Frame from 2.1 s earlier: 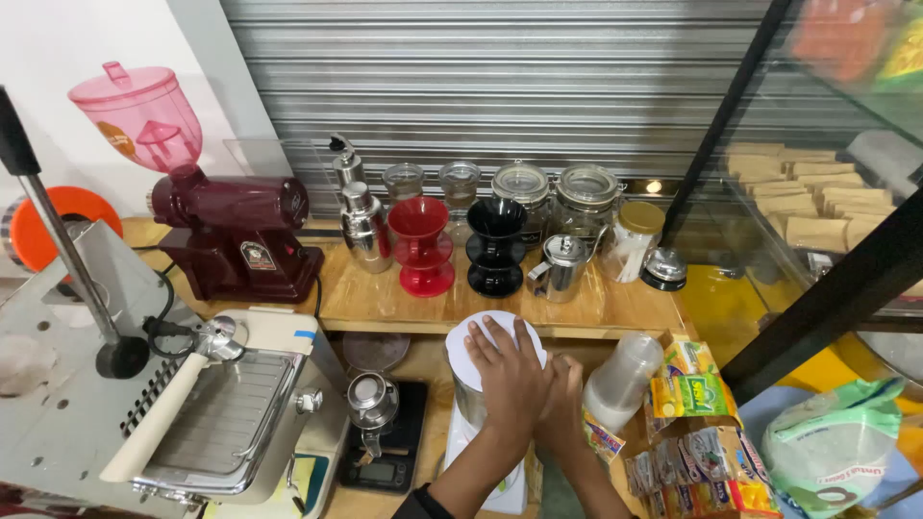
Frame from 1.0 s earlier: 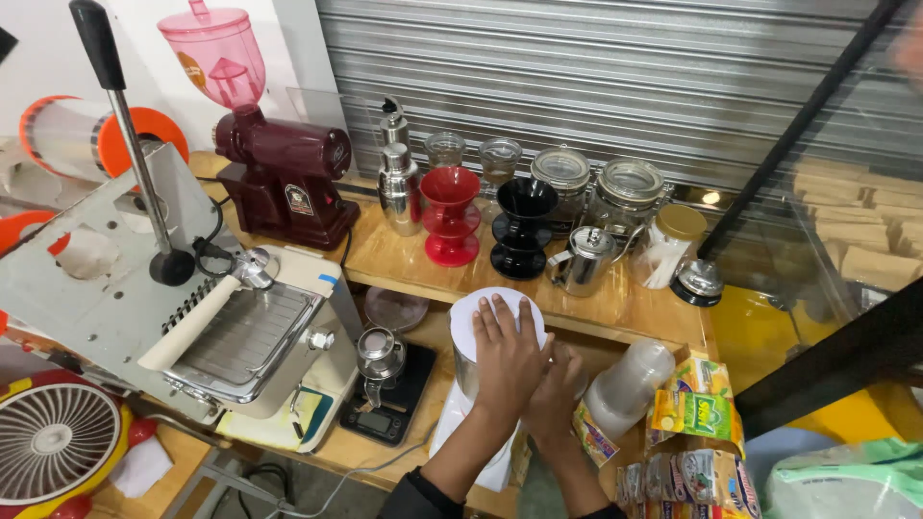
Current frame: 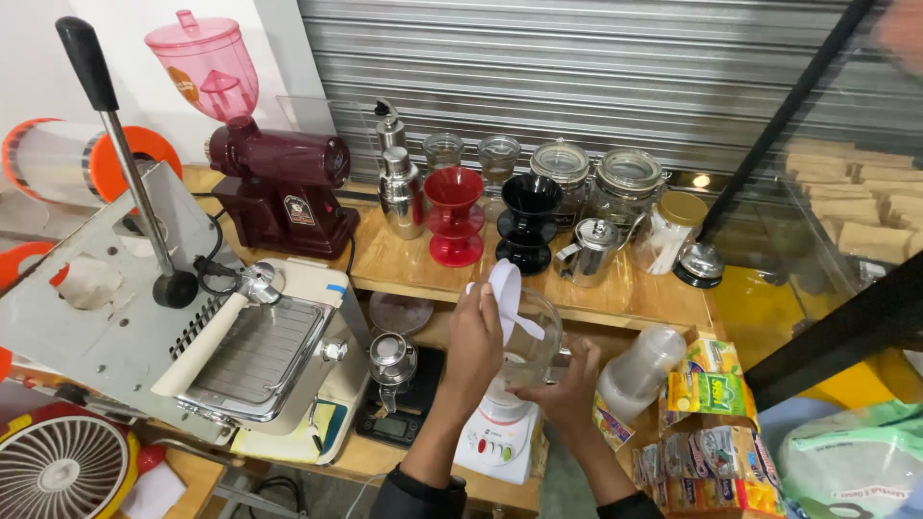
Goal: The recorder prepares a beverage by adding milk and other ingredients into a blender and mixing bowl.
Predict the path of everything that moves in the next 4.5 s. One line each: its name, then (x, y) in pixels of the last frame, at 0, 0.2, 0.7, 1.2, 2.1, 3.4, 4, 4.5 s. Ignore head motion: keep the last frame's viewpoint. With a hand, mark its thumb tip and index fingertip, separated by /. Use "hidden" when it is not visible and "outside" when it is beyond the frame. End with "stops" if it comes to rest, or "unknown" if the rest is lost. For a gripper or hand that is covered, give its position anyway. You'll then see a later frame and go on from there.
white blender lid with stirrer: (503, 298) (474, 298) (435, 336) (425, 430) (444, 483) (578, 485) (579, 456) (578, 457)
left hand: (486, 286)/(494, 272) (438, 280)/(459, 292) (377, 315)/(413, 314) (385, 375)/(412, 372) (414, 420)/(440, 436) (513, 468)/(519, 478) (499, 466)/(502, 474) (503, 469)/(509, 472)
right hand: (507, 389)/(568, 336) (502, 389)/(562, 336) (503, 392)/(564, 335) (478, 437)/(472, 424) (477, 464)/(456, 469) (616, 494)/(594, 481) (612, 457)/(593, 451) (603, 460)/(603, 458)

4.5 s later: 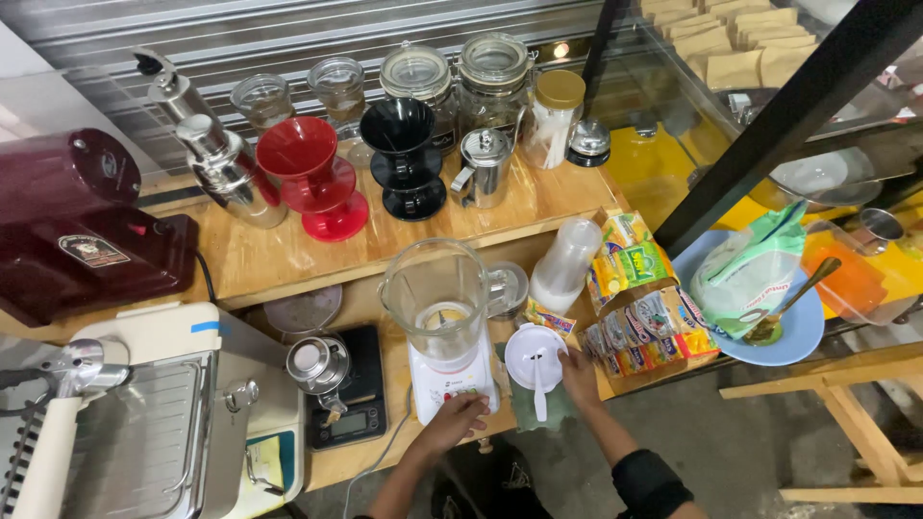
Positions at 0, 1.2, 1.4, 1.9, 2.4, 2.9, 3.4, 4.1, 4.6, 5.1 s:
left hand: (482, 403)/(486, 401) (512, 420)/(513, 392) (510, 419)/(510, 390) (520, 423)/(520, 394) (573, 464)/(579, 429) outside/(744, 498) outside outside outside outside
right hand: (560, 350)/(558, 347) (536, 415)/(543, 385) (534, 415)/(542, 385) (538, 426)/(548, 394) (586, 480)/(601, 442) outside outside outside outside outside

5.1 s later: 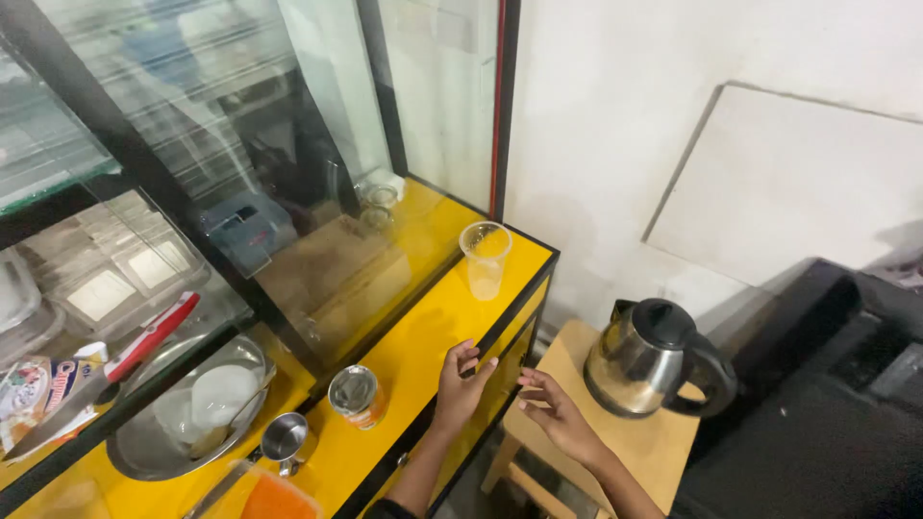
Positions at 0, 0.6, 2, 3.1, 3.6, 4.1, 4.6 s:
clear plastic cup: (486, 259) (481, 266) (580, 363) (583, 368) (572, 376) (566, 377) (554, 376)
left hand: (493, 363)/(472, 344) (516, 271)/(479, 248) (608, 363)/(589, 324) (608, 374)/(590, 329) (600, 388)/(580, 342) (592, 395)/(568, 349) (578, 393)/(551, 345)
right hand: (522, 404)/(523, 371) (546, 359)/(543, 337) (697, 343)/(756, 309) (644, 319)/(650, 300) (676, 330)/(692, 303) (697, 379)/(701, 380) (709, 340)/(717, 342)

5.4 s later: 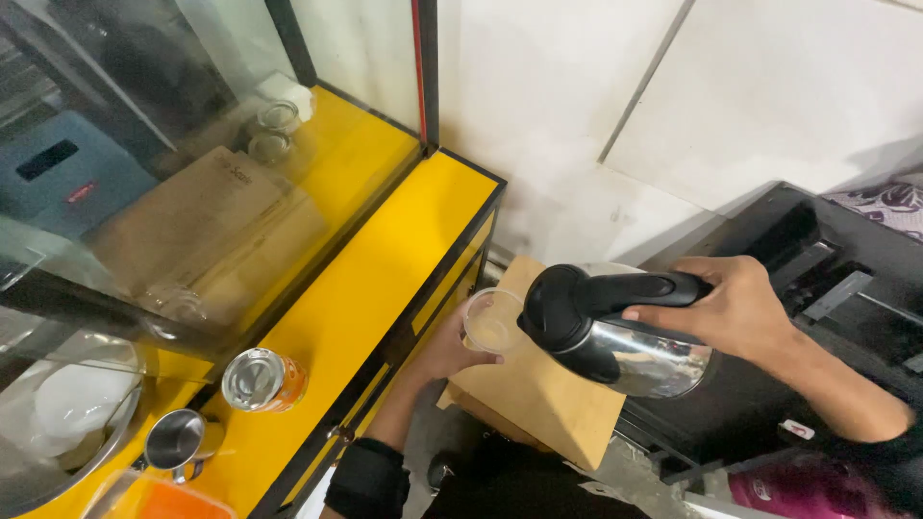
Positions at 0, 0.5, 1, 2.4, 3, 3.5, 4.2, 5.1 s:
clear plastic cup: (493, 323) (495, 328) (489, 329) (492, 333) (497, 334) (501, 335) (493, 307) (495, 300)
steel electric kettle with black handle: (620, 329) (622, 332) (631, 322) (649, 317) (645, 322) (628, 333) (612, 306) (586, 302)
left hand: (502, 360)/(490, 296) (500, 368)/(491, 302) (493, 368)/(481, 303) (496, 368)/(486, 307) (502, 368)/(491, 310) (506, 367)/(493, 308) (509, 330)/(487, 281) (514, 324)/(487, 278)
right hand: (632, 315)/(657, 295) (618, 320)/(654, 282) (622, 313)/(664, 272) (634, 307)/(672, 260) (626, 316)/(657, 270) (633, 320)/(667, 299) (688, 326)/(688, 331) (647, 325)/(650, 333)

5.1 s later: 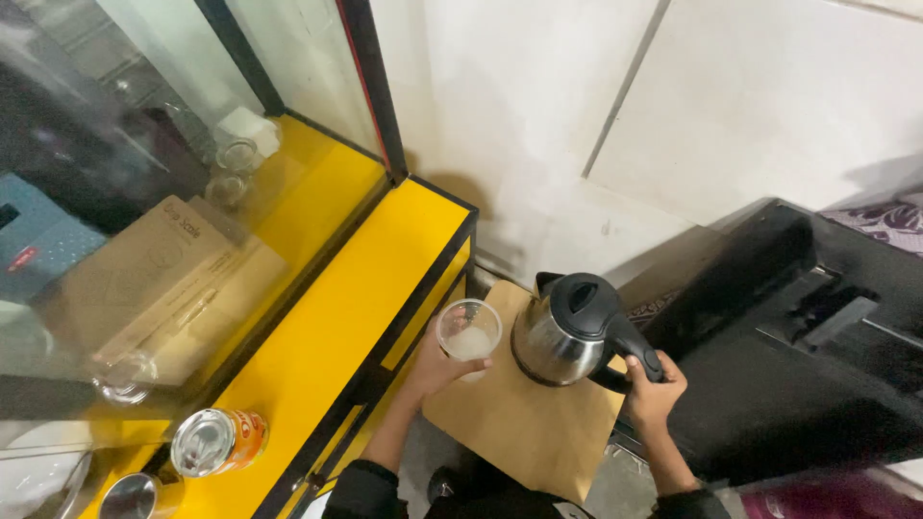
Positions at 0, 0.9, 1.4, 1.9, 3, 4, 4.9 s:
clear plastic cup: (469, 336) (397, 426) outside outside outside outside hidden
steel electric kettle with black handle: (568, 330) (546, 349) stops
left hand: (487, 362)/(461, 312) (415, 470)/(377, 401) outside outside outside outside unknown
right hand: (630, 355)/(634, 363) outside/(416, 461) outside outside outside outside unknown

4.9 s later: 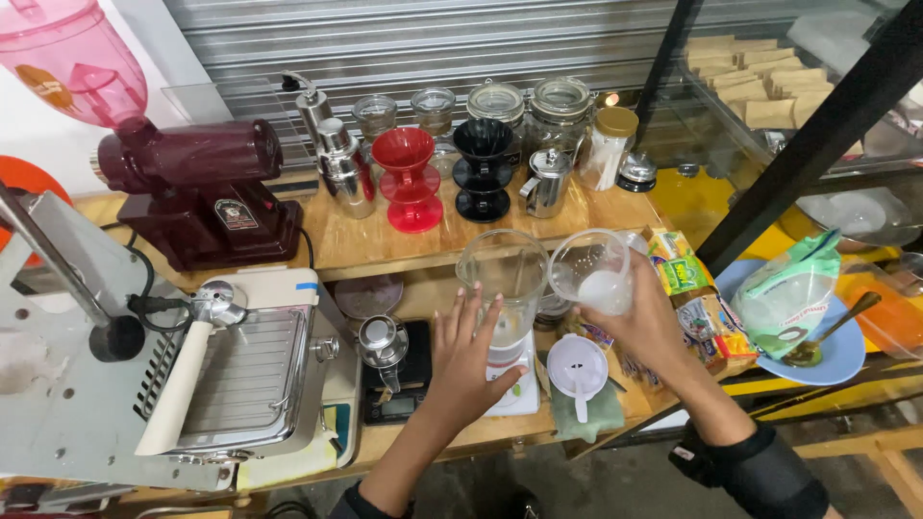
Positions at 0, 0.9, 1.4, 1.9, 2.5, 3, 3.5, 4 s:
clear plastic cup: (596, 272) (603, 235) (616, 228) (597, 213) (575, 251) (617, 428) outside outside
left hand: (524, 370)/(497, 298) (508, 357)/(489, 291) (504, 357)/(489, 291) (502, 356)/(486, 292) (517, 364)/(496, 322) (592, 467)/(584, 398) outside/(764, 515) outside
right hand: (580, 309)/(620, 249) (610, 263)/(602, 201) (608, 243)/(591, 193) (585, 220)/(558, 191) (570, 290)/(591, 223) (606, 454)/(632, 395) outside outside

